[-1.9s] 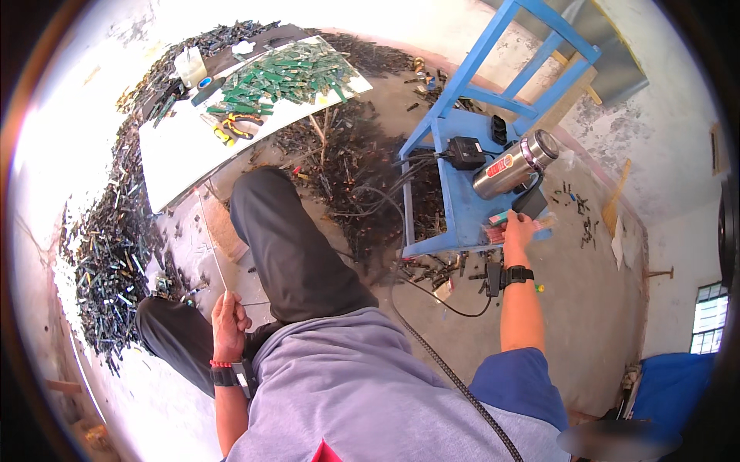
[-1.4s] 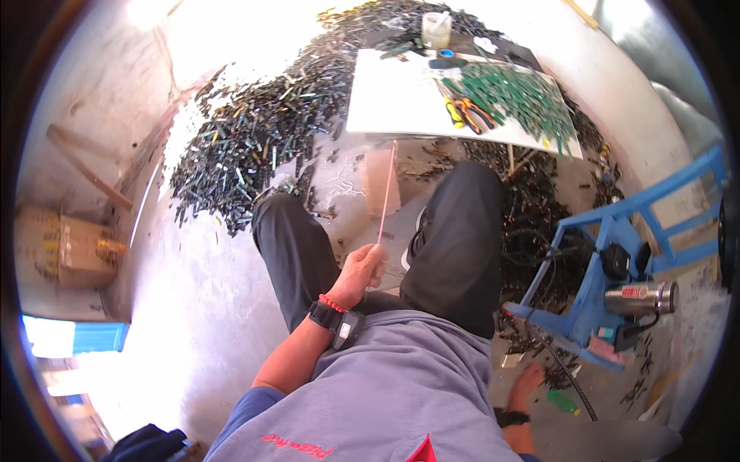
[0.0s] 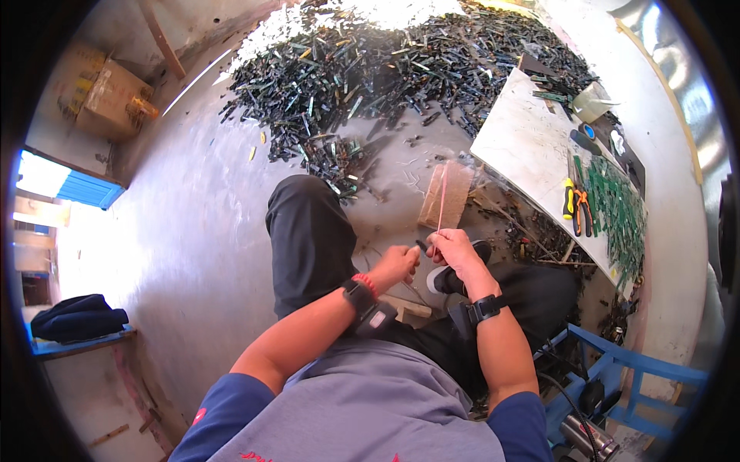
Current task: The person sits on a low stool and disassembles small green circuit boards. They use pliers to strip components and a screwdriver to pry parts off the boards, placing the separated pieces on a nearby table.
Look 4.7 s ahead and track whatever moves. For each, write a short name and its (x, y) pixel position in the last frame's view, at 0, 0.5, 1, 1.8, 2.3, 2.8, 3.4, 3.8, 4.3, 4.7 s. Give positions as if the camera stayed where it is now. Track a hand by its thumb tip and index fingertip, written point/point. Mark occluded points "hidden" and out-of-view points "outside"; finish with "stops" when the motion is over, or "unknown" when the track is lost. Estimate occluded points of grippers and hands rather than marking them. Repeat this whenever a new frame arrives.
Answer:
thin pink incense stick: (443, 203) (405, 203) (379, 200) (385, 186) (375, 186) (375, 180) (397, 180) (400, 182) stops
left hand: (420, 247)/(418, 264) (418, 218)/(420, 231) (374, 193)/(380, 202) (392, 193)/(397, 202) (376, 188)/(382, 197) (379, 185)/(386, 192) (405, 187)/(411, 196) (407, 188)/(412, 197) stops
right hand: (431, 239)/(427, 246) (424, 242)/(425, 244) (450, 224)/(465, 226) (436, 218)/(470, 213) (437, 218)/(468, 213) (442, 211)/(461, 210) (438, 215)/(463, 211) (437, 221)/(469, 213) stops

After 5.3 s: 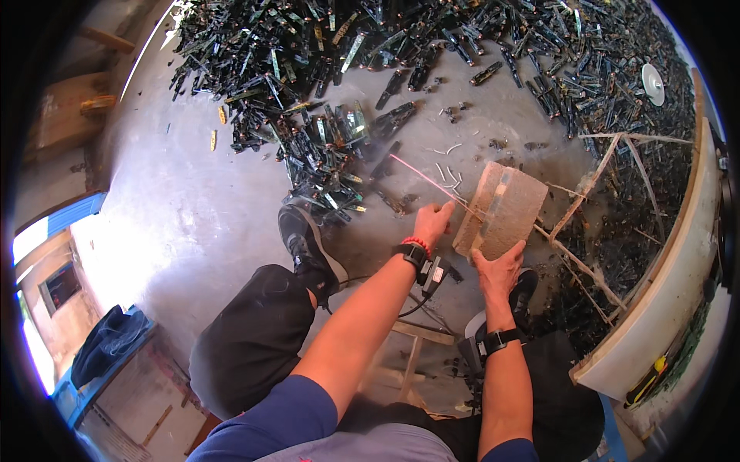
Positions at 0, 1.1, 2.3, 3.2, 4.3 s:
narrow dark circuit board piece: (390, 200) (393, 202) (453, 363) (463, 396) (458, 404)
left hand: (451, 202)/(448, 219) (430, 264)/(429, 255) (446, 317)/(444, 320) (445, 392)/(449, 391) (455, 380)/(458, 384)
right hand: (477, 252)/(524, 242) (402, 234)/(399, 219) (469, 385)/(475, 372) (494, 398)/(496, 389) (480, 421)/(485, 416)

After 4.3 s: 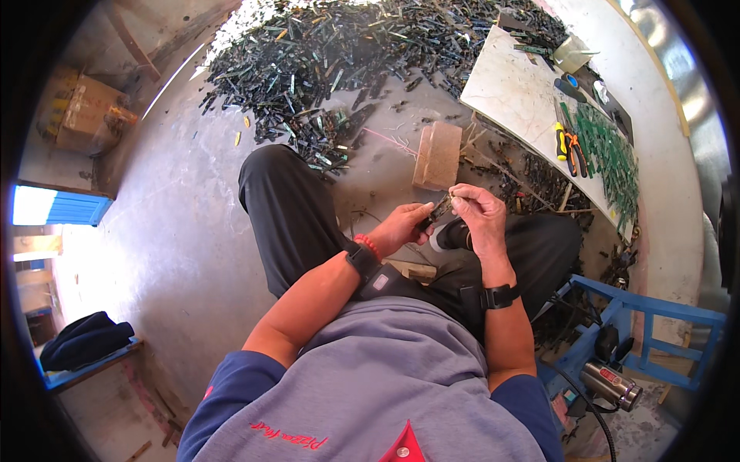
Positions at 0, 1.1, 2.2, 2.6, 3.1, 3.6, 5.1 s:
narrow dark circuit board piece: (437, 211) (440, 212) (433, 216) (434, 216) (440, 212) (434, 227) (425, 226)
right hand: (455, 200)/(455, 192) (464, 193)/(459, 185) (444, 210)/(444, 203) (446, 208)/(448, 201) (460, 204)/(460, 186) (445, 226)/(437, 232) (437, 229)/(427, 230)

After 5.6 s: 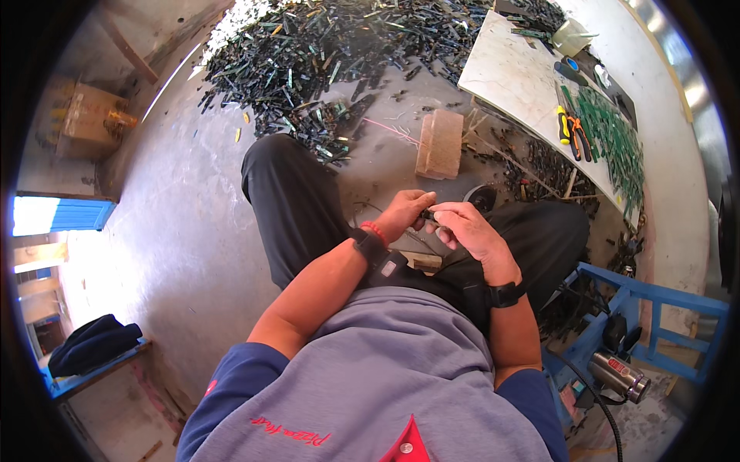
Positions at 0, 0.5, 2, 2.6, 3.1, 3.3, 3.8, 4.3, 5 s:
narrow dark circuit board piece: (427, 215) (429, 216) (428, 215) (429, 216) (430, 214) (442, 221) (435, 206) (419, 201) (433, 187)
left hand: (433, 195)/(436, 209) (433, 196)/(433, 210) (431, 192)/(429, 206) (433, 193)/(432, 206) (432, 195)/(428, 204) (433, 193)/(431, 207) (417, 169)/(431, 193) (409, 165)/(434, 191) (426, 173)/(439, 192)
right hand: (439, 214)/(428, 215) (438, 221)/(428, 220) (434, 215)/(428, 218) (436, 216)/(431, 223) (433, 219)/(434, 220) (450, 214)/(438, 219) (458, 217)/(447, 217) (427, 220)/(424, 225) (433, 209)/(437, 213)

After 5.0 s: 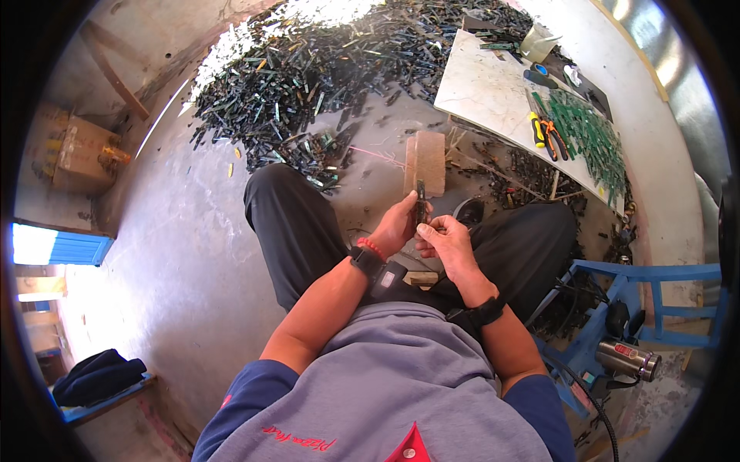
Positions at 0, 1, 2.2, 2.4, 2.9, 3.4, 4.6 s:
narrow dark circuit board piece: (421, 204) (414, 215) (418, 200) (418, 200) (422, 200) (420, 199) (428, 226)
orange and black long-nose pliers: (552, 133) (550, 135) (430, 248) (426, 247) (424, 243) (426, 242) (458, 248)
left hand: (413, 192)/(427, 209) (412, 194)/(423, 214) (413, 189)/(423, 207) (412, 188)/(423, 207) (415, 191)/(425, 209) (414, 189)/(425, 206) (418, 202)/(416, 228)
right hand: (422, 226)/(427, 229) (546, 152)/(557, 142) (436, 261)/(428, 264) (434, 259)/(426, 266) (435, 247)/(422, 254) (436, 244)/(421, 253) (467, 263)/(477, 252)

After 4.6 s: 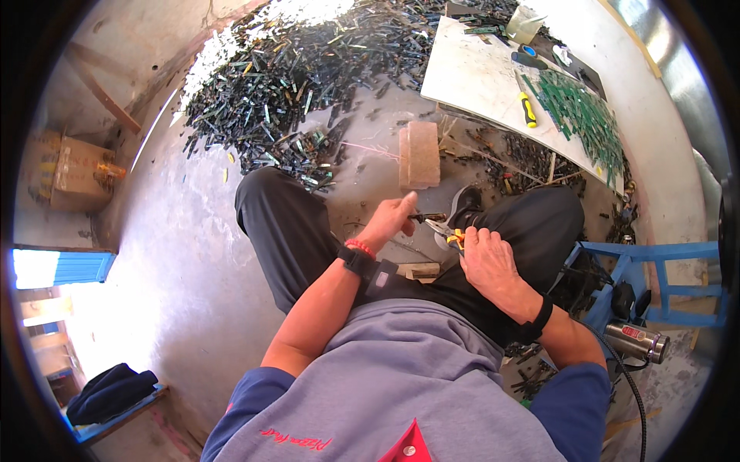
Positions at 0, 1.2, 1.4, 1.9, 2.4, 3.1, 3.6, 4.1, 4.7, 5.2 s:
narrow dark circuit board piece: (424, 217) (420, 185) (420, 184) (424, 187) (429, 208) (429, 207) (438, 205) stops
orange and black long-nose pliers: (456, 238) (449, 237) (449, 238) (477, 194) (460, 166) (464, 169) (478, 168) (473, 171) (467, 177) (462, 177)
left hand: (412, 194)/(413, 220) (405, 180)/(405, 211) (405, 180)/(405, 211) (409, 183)/(406, 217) (420, 200)/(418, 232) (422, 196)/(422, 231) (426, 197)/(427, 228) stops
right hand: (466, 252)/(475, 241) (451, 256)/(444, 254) (453, 258)/(441, 251) (475, 208)/(466, 201) (448, 188)/(451, 169) (450, 189)/(454, 172) (466, 184)/(465, 169) (465, 183)/(463, 177) (460, 193)/(459, 184) (453, 193)/(452, 186)

